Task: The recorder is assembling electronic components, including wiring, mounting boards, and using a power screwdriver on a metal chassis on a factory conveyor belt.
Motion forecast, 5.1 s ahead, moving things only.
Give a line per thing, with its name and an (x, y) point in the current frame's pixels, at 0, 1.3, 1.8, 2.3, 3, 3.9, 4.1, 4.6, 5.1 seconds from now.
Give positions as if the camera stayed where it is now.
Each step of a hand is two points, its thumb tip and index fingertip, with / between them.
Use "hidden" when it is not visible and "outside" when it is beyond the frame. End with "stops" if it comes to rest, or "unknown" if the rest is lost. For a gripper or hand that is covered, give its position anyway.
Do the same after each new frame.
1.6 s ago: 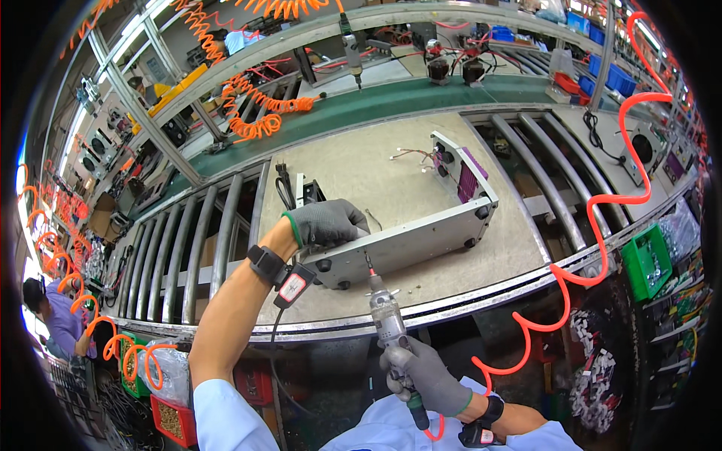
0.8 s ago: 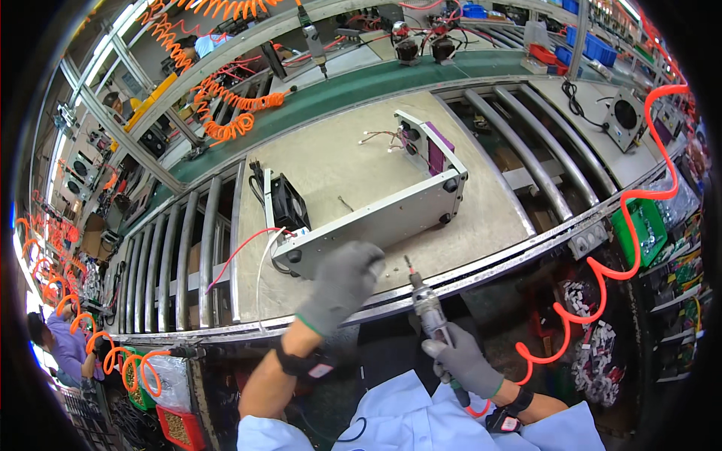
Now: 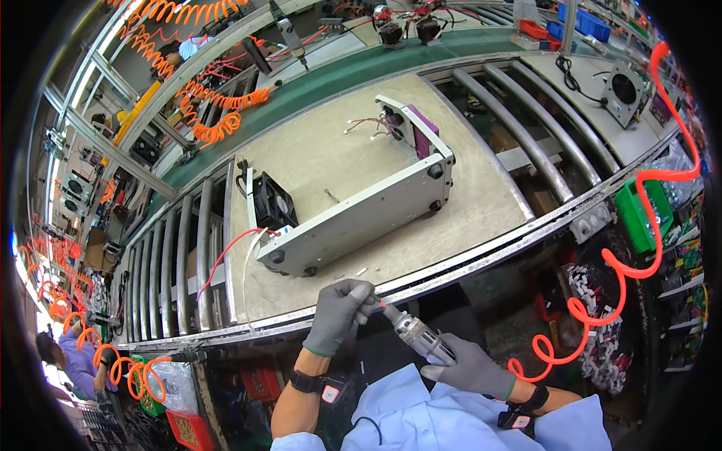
pneumatic screwdriver with coiled hose: (424, 342) (436, 293) (427, 300) (423, 309) (419, 306) (439, 326) (421, 336) (410, 351) (401, 342)
grey metal chassis with fan: (359, 219) (359, 219) (381, 227) (381, 238) (372, 242) (355, 221) stops
left hand: (367, 285)/(373, 291) (351, 162)/(349, 168) (386, 219)/(386, 224) (384, 227)/(386, 233) (379, 234)/(378, 239) (379, 273)/(378, 270) (366, 277)/(372, 281) (345, 296)/(354, 303) (346, 289)/(355, 297)
right hand: (424, 373)/(432, 349) (428, 314)/(432, 309) (422, 325)/(426, 313) (418, 336)/(425, 326) (409, 325)/(416, 325) (430, 355)/(439, 338) (420, 369)/(428, 346) (413, 384)/(418, 368) (399, 374)/(408, 352)

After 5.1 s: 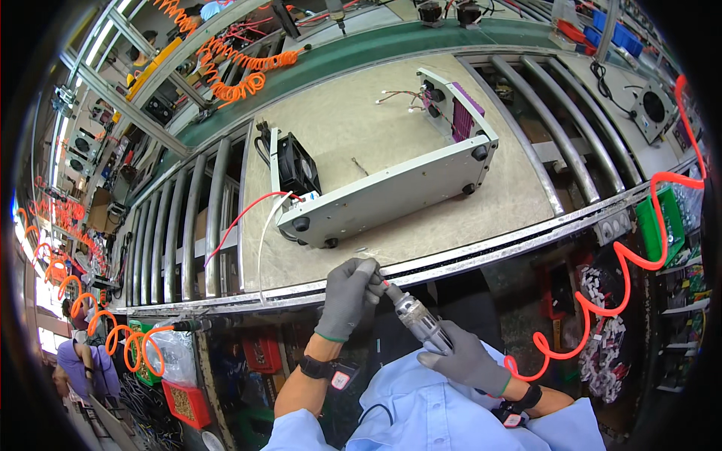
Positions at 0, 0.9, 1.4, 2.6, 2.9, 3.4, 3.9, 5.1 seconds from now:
pneumatic screwdriver with coiled hose: (423, 324) (401, 300) (396, 296) (400, 317) stops
grey metal chassis with fan: (390, 192) (390, 192) (388, 189) (383, 207) (386, 207) (392, 207) (393, 209) (389, 222)
left hand: (370, 262)/(378, 272) (337, 257)/(343, 244) (340, 177)/(336, 183) (342, 231)/(339, 232) (349, 237)/(351, 235) (357, 241)/(355, 231) (356, 236)/(347, 233) (348, 248)/(351, 244)
right hand: (419, 357)/(428, 334) (393, 322)/(398, 316) (390, 316)/(393, 315) (398, 343)/(397, 337) stops

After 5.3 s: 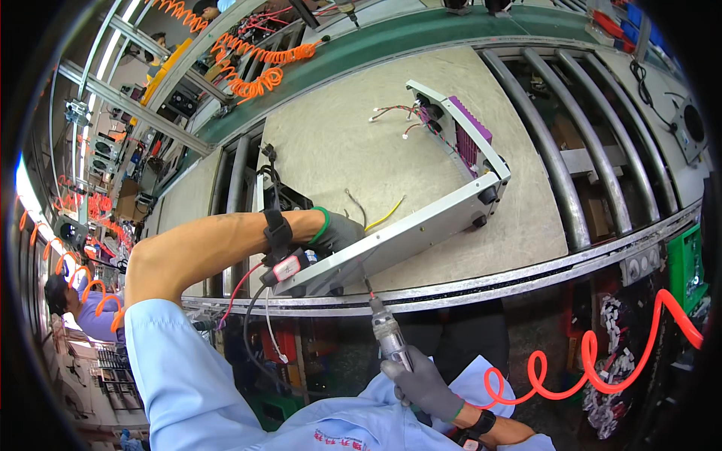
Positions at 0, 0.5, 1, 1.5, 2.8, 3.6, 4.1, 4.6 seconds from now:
pneumatic screwdriver with coiled hose: (391, 343) (398, 338) (521, 362) hidden hidden hidden hidden hidden
grey metal chassis with fan: (395, 238) (391, 248) (436, 277) (385, 248) (222, 358) stops
left hand: (353, 264)/(356, 258) (357, 237)/(350, 233) (371, 251)/(363, 227) (368, 225)/(363, 224) (324, 333)/(314, 326) (230, 410)/(219, 417) outside unknown
right hand: (383, 366)/(390, 362) (391, 366)/(397, 354) (524, 392)/(535, 360) (628, 302)/(641, 295) (431, 285)/(434, 266) (395, 279)/(391, 262) (361, 289)/(356, 280) (350, 292)/(351, 279)

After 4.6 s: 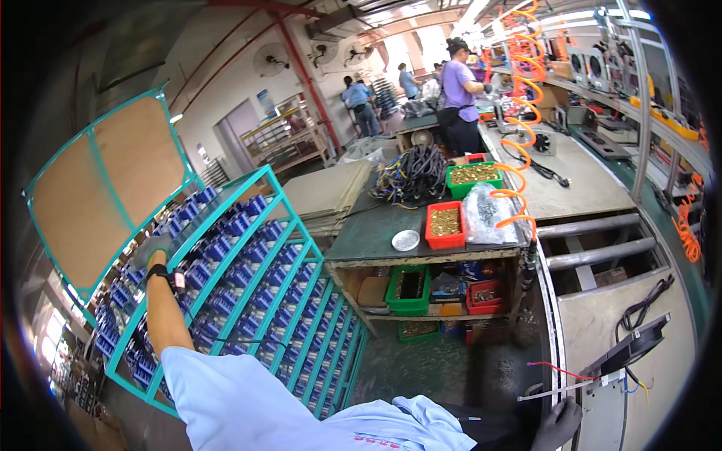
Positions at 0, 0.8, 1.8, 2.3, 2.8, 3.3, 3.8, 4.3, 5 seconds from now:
green circuit board with blue capacitors: hidden (144, 270) (151, 186) (569, 278) (573, 323) (568, 327) (559, 360) (571, 440) (613, 442)
green circuit board with blue capacitors: hidden hidden hidden (543, 309) (530, 338) (523, 355) (382, 227) (377, 233) hidden
left hand: (166, 233)/(150, 239) (145, 264)/(132, 271) (143, 182)/(135, 178) (530, 299)/(531, 283) (524, 346)/(531, 332) (519, 370)/(526, 353) (384, 236)/(374, 232) (444, 256)/(445, 243) (566, 416)/(576, 409)
right hand: (563, 400)/(570, 398) (565, 399)/(572, 394) (558, 406)/(564, 401) (559, 406)/(565, 402) (554, 333)/(571, 316) (554, 336)/(574, 314) (570, 359)/(584, 344) (604, 415)/(599, 396) (612, 433)/(631, 437)

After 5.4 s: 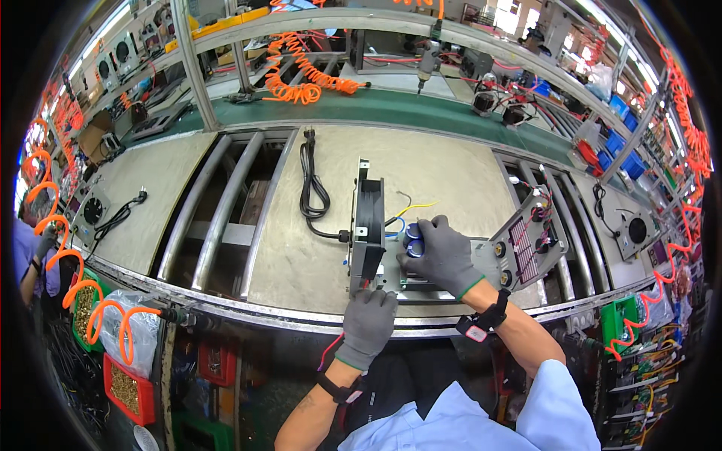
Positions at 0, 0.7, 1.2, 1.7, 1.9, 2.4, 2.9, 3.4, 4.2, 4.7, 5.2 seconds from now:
grey metal chassis with fan: (446, 262) (444, 263) (444, 262) (440, 266) (437, 266) (437, 267) (438, 267) (434, 275) (436, 267) (431, 269) (440, 263)
green circuit board with blue capacitors: (420, 248) (416, 247) (414, 248) (413, 253) (414, 250) (415, 246) (414, 243) (423, 226) (419, 255) (449, 230) (431, 221)
left hand: (393, 304)/(391, 301) (389, 308)/(391, 301) (389, 307)/(391, 298) (390, 306)/(392, 297) (389, 308)/(391, 298) (385, 311)/(391, 295) (388, 306)/(392, 296) (391, 304)/(390, 295) (390, 303)/(390, 293) (402, 301)/(393, 299) (407, 276)/(399, 268)
right hand: (406, 255)/(421, 228) (405, 253)/(419, 229) (402, 257)/(417, 230) (404, 262)/(416, 236) (405, 258)/(421, 237) (405, 254)/(422, 234) (408, 252)/(421, 231) (413, 231)/(432, 213) (406, 264)/(425, 243) (437, 234)/(455, 220) (429, 244)/(436, 225)

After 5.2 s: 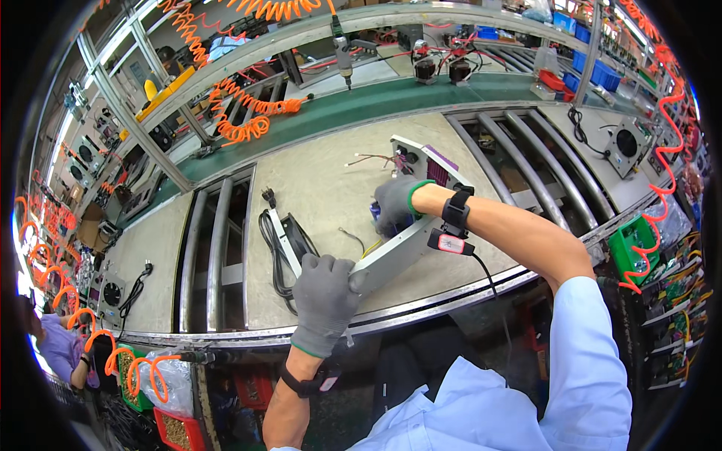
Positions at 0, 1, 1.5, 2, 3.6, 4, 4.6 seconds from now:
pneumatic screwdriver with coiled hose: hidden hidden (516, 338) (409, 353) (401, 353) (401, 355) (407, 353)
grey metal chassis with fan: (384, 254) (386, 258) (386, 258) (382, 258) (379, 273) stops
left hand: (361, 274)/(350, 268) (358, 375)/(311, 365) (330, 279)/(329, 263) (346, 275)/(346, 277) (328, 286)/(343, 284) (330, 292)/(344, 288) (341, 290)/(344, 287)
right hand: (388, 234)/(394, 212) (582, 288)/(590, 281) (530, 361)/(530, 349) (416, 380)/(420, 371) (409, 361)/(401, 374) (405, 365)/(402, 375) (412, 366)/(408, 371)

